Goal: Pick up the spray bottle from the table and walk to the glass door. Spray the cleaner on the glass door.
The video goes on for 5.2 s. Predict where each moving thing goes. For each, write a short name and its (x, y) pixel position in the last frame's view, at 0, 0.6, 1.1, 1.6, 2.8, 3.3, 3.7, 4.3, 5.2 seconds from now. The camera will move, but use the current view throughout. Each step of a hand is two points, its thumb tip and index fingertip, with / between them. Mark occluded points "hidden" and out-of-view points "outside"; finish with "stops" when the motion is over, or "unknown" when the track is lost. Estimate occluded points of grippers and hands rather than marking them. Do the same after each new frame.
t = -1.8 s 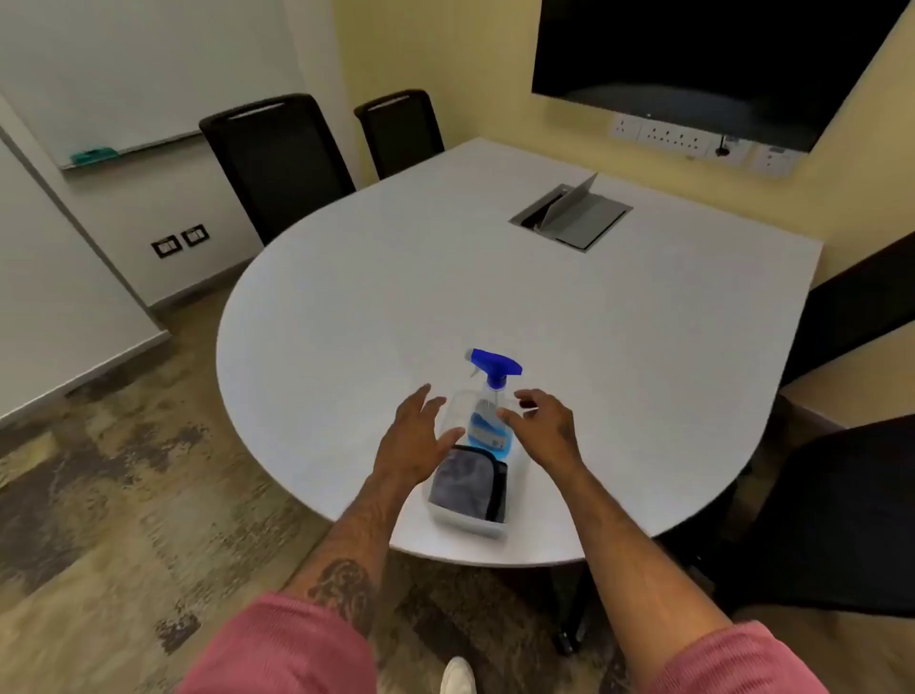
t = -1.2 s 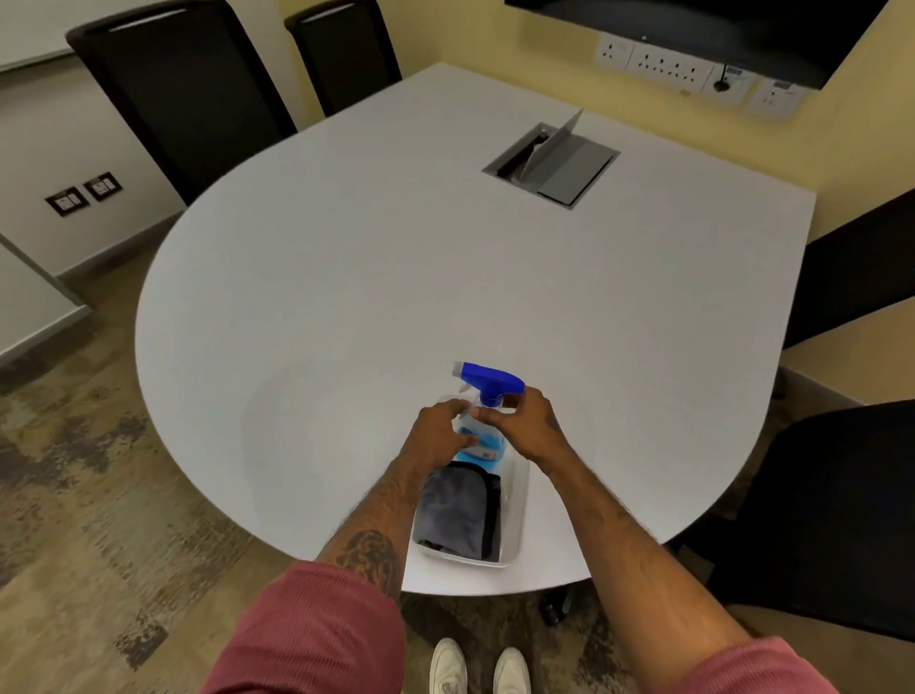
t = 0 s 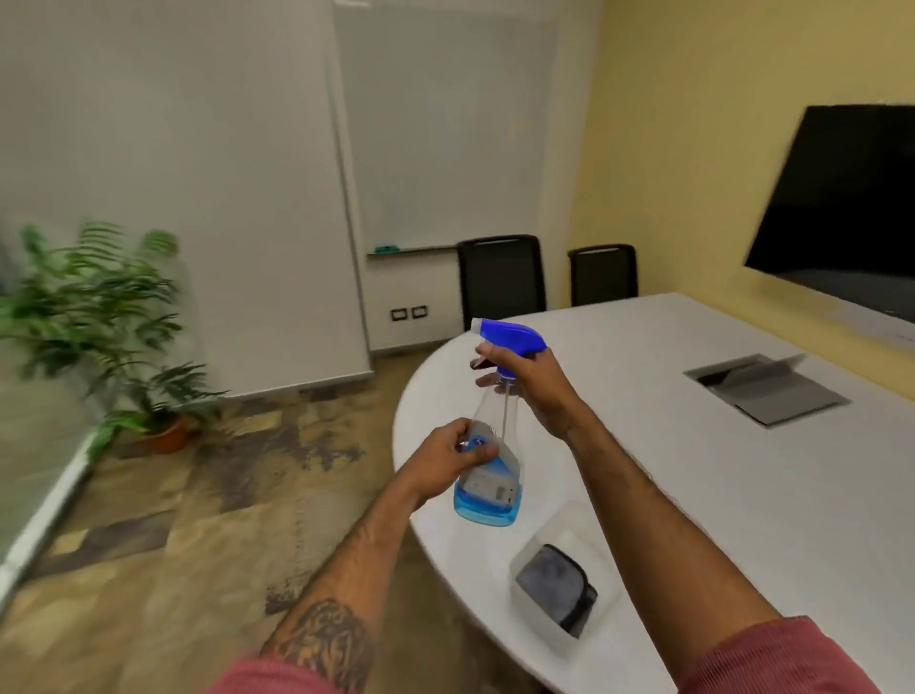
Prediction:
clear spray bottle with blue nozzle: (495, 432) outside hidden hidden hidden hidden hidden hidden hidden
left hand: (498, 443)/(492, 433) outside unknown
right hand: (482, 347)/(484, 344) outside unknown

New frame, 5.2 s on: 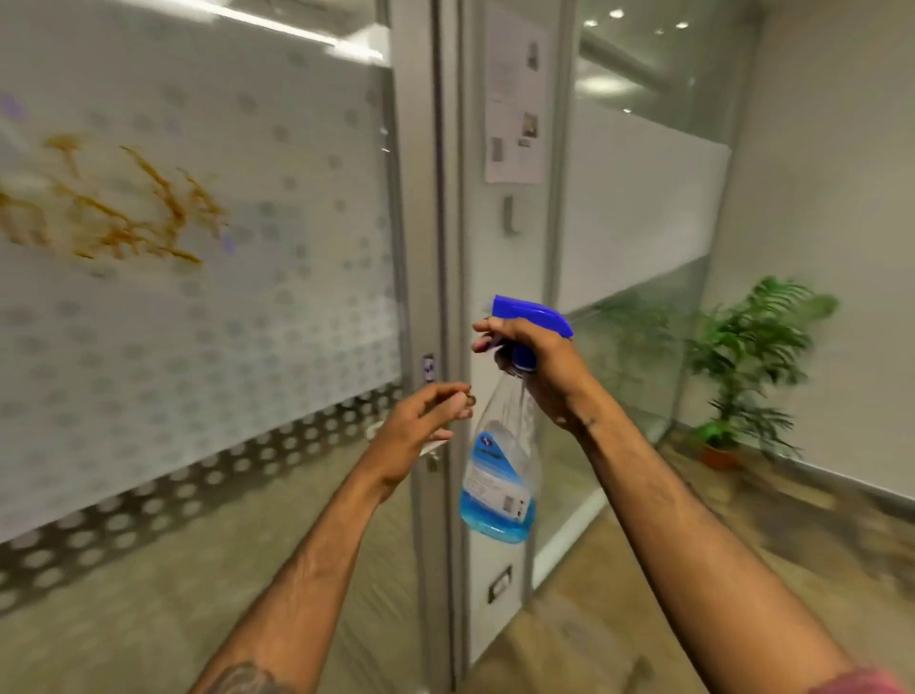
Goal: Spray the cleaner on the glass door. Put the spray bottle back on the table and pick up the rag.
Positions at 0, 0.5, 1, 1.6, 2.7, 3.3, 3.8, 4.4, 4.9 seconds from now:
clear spray bottle with blue nozzle: (506, 432) (805, 481) outside outside hidden hidden hidden hidden hidden
left hand: (466, 401)/(472, 392) (791, 518)/(784, 484) outside outside unknown
right hand: (492, 321)/(474, 327) (823, 364)/(794, 373) outside outside unknown

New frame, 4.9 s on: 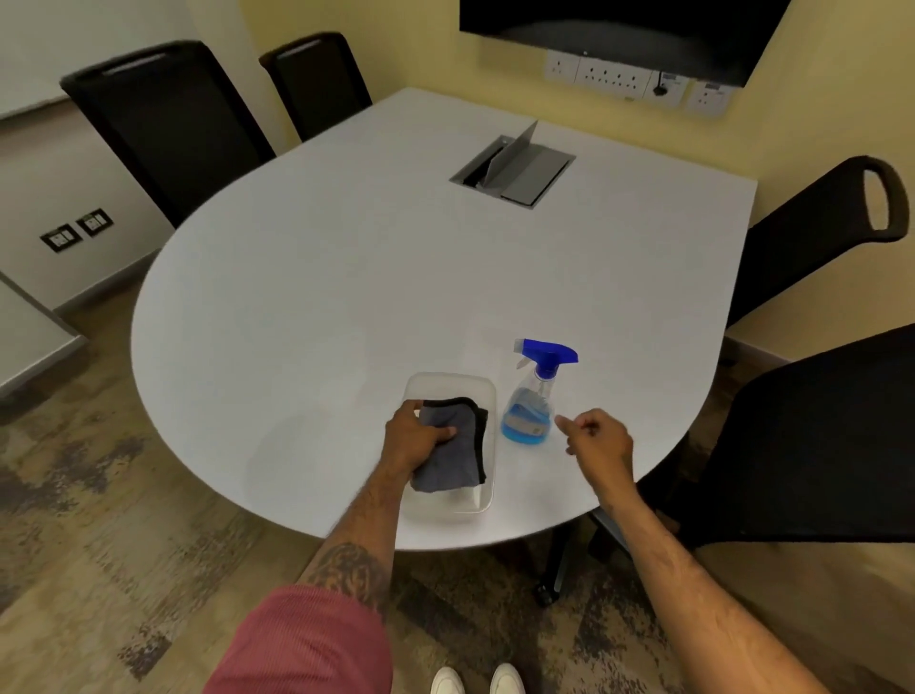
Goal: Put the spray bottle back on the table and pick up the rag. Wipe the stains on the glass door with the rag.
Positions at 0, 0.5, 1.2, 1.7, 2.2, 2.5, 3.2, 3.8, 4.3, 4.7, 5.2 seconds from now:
gray rag with black trim: (450, 445) (396, 408) outside hidden hidden hidden hidden hidden hidden hidden hidden
left hand: (453, 431)/(429, 409) (396, 386)/(400, 363) outside unknown
right hand: (556, 418)/(568, 433) (428, 366)/(428, 372) outside unknown

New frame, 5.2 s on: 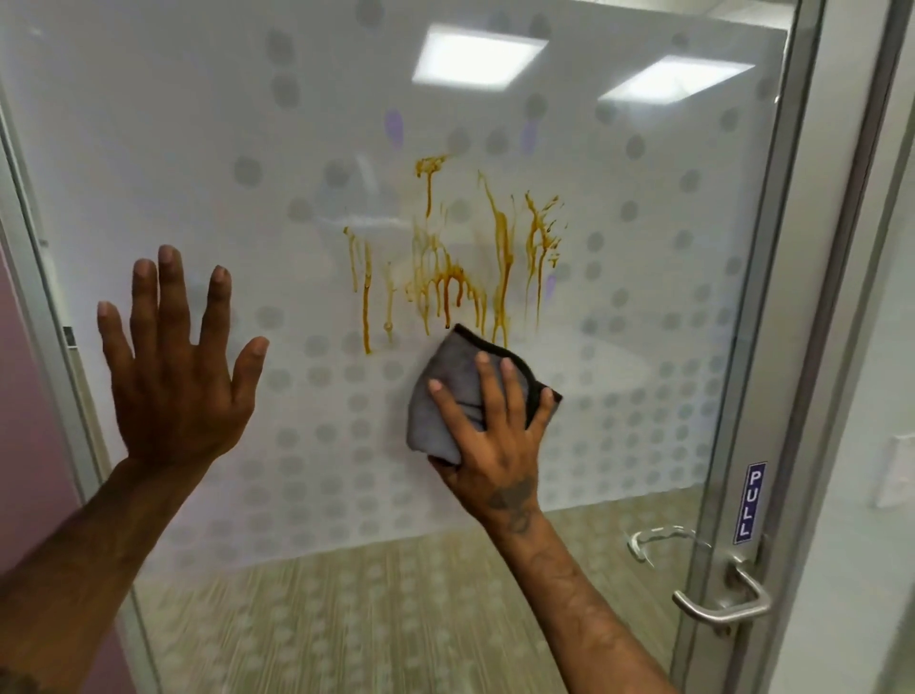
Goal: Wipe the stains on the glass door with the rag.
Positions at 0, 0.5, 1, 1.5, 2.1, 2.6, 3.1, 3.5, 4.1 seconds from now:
gray rag with black trim: (478, 401) (592, 376) (373, 335) (379, 141) (444, 207) (500, 218) (561, 199) (531, 267) (449, 378)
right hand: (422, 423)/(443, 370) (546, 368)/(604, 348) (304, 353)/(352, 290) (323, 198)/(328, 104) (407, 254)/(397, 186) (500, 259)/(464, 216) (524, 243)/(531, 174) (480, 295)/(512, 235) (423, 410)/(409, 356)

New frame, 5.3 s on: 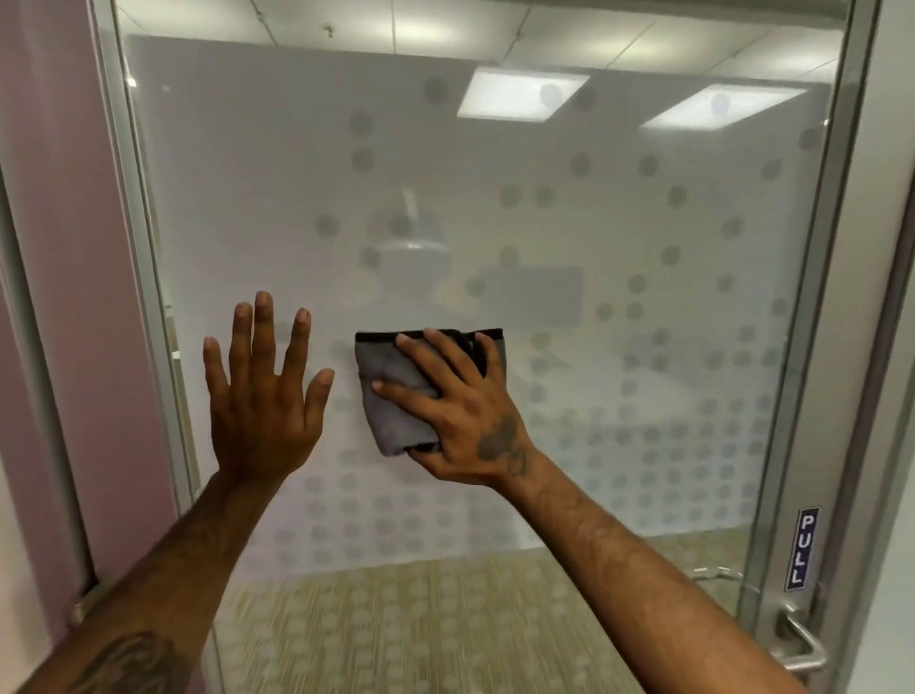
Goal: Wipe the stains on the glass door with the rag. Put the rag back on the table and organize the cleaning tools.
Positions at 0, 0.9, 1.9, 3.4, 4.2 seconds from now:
gray rag with black trim: (425, 389) (460, 561) outside hidden hidden
left hand: (322, 367)/(288, 310) (347, 409)/(308, 355) outside unknown
right hand: (400, 421)/(383, 371) (439, 607)/(430, 549) outside unknown

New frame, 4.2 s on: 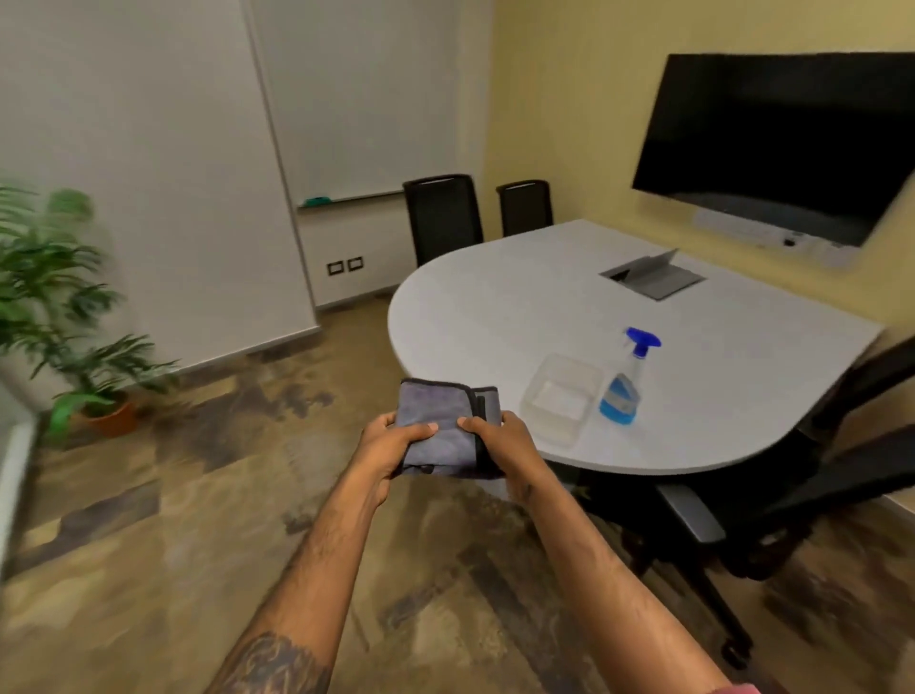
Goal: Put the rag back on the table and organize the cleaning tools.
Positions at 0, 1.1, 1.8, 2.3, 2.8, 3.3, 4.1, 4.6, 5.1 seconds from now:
clear spray bottle with blue nozzle: (626, 381) (626, 381) (626, 381) (626, 381) (626, 381) (629, 385) (612, 326) (576, 355) (574, 351)
gray rag with black trim: (448, 428) (563, 375) (560, 402) (556, 413) stops
left hand: (435, 430)/(425, 423) (557, 364)/(538, 356) (556, 390)/(552, 375) (548, 404)/(552, 389) (560, 381)/(552, 358) (555, 400)/(543, 375) stops
right hand: (461, 417)/(476, 417) (574, 363)/(590, 371) (571, 388)/(589, 382) (571, 399)/(573, 403) (610, 364)/(618, 373) (627, 355)/(646, 353) (618, 303)/(628, 303) (576, 336)/(586, 339) (573, 337)/(583, 338)

